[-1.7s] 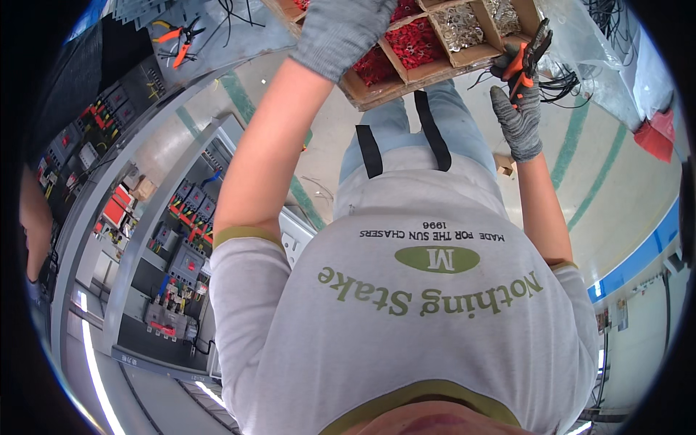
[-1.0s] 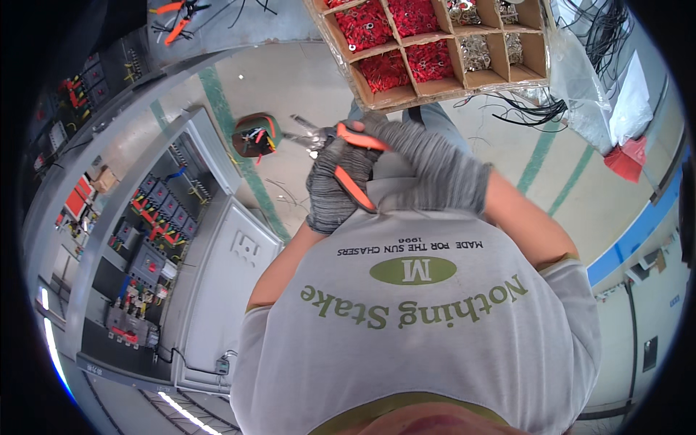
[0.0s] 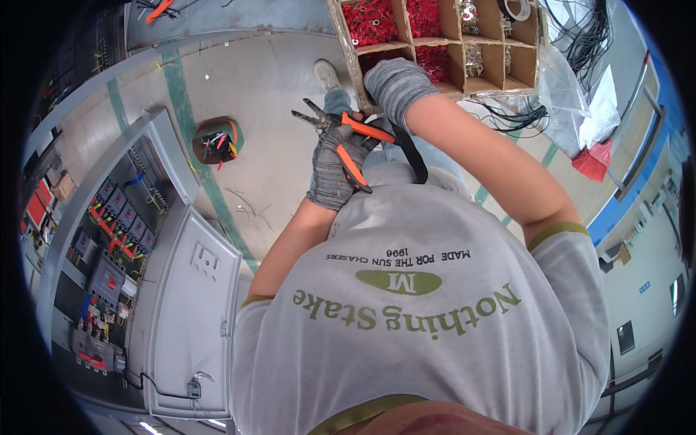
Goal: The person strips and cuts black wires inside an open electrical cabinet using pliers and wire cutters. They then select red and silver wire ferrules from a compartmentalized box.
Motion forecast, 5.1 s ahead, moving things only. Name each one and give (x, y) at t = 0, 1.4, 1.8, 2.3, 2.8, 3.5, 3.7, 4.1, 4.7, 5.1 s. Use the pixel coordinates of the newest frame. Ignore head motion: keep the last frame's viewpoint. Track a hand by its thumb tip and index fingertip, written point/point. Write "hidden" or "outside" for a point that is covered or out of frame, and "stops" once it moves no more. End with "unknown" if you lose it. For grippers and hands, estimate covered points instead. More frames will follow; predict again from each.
right hand: (387, 100)/(382, 90) (383, 98)/(380, 90) (364, 106)/(374, 91) (362, 111)/(373, 93) (390, 108)/(373, 100) (365, 111)/(367, 101) (432, 58)/(422, 41) (456, 55)/(440, 37) (405, 115)/(392, 91) (405, 111)/(393, 96)

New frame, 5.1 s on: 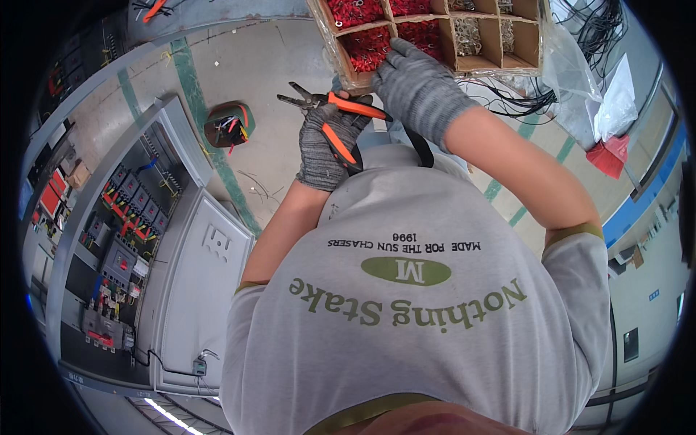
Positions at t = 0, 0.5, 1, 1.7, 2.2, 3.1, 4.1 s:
orange-handled wire stripper: (322, 107) (323, 107) (323, 106) (324, 105) (324, 105) (325, 105) (276, 106)
left hand: (330, 106)/(343, 97) (331, 107)/(346, 96) (330, 105)/(344, 95) (332, 106)/(342, 96) (332, 106)/(345, 97) (333, 107)/(345, 96) (287, 109)/(296, 91)
right hand: (397, 92)/(386, 77) (413, 95)/(403, 79) (384, 89)/(377, 80) (417, 98)/(403, 84) (376, 90)/(368, 65) (387, 93)/(375, 71) (346, 130)/(332, 87)

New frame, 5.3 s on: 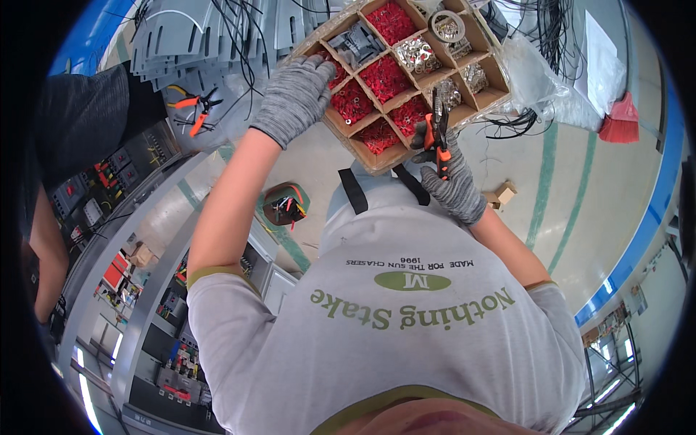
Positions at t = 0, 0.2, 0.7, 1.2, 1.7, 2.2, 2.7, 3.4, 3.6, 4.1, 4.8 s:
orange-handled wire stripper: (438, 130) (441, 119) (439, 112) (446, 116) (448, 115) (457, 123) (490, 149) (502, 135) (499, 126) (451, 101) (429, 75)
bunch of grey terminal blocks: hidden hidden hidden hidden hidden hidden hidden (361, 50) (355, 53) (392, 118) (382, 109)
left hand: (330, 84)/(327, 64) (369, 71)/(372, 44) (371, 83)/(361, 43) (381, 81)/(361, 44) (358, 60)/(358, 38) (358, 52)/(358, 43) (354, 57)/(351, 45) (355, 52)/(358, 36) (349, 54)/(350, 33) (394, 124)/(387, 94) (421, 153)/(415, 110)
right hand: (428, 168)/(424, 126) (431, 158)/(427, 113) (425, 149)/(424, 105) (423, 139)/(426, 106) (423, 145)/(433, 100) (435, 149)/(449, 110) (467, 171)/(481, 136) (477, 160)/(489, 121) (472, 160)/(475, 117) (428, 150)/(420, 121) (422, 123)/(388, 99)

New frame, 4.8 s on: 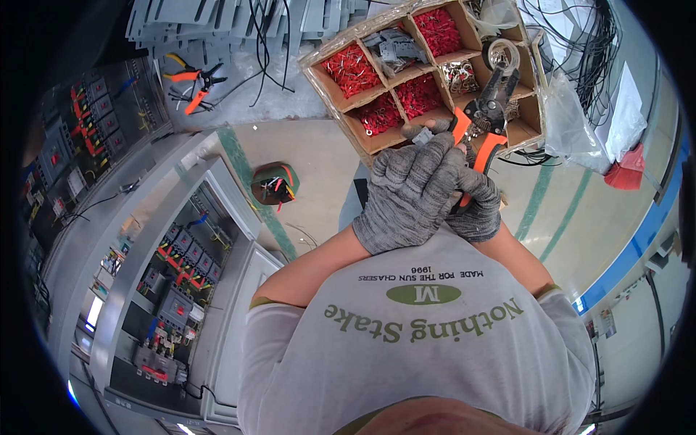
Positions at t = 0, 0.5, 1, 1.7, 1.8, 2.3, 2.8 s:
orange-handled wire stripper: (487, 116) (519, 137) (567, 203) (573, 187) (570, 187) (539, 192) (504, 198)
bunch of grey terminal blocks: (424, 137) (472, 175) (515, 257) (527, 230) (523, 228) (491, 232) (471, 238)
left hand: (452, 191)/(460, 147) (485, 254)/(502, 213) (382, 46)/(380, 41) (379, 53)/(385, 41) (383, 50)/(386, 41) (391, 43)/(393, 27) (459, 243)/(464, 225)
right hand: (472, 174)/(430, 124) (503, 211)/(462, 151) (540, 268)/(511, 208) (547, 242)/(522, 182) (545, 239)/(518, 176) (510, 243)/(489, 182) (474, 256)/(460, 197)

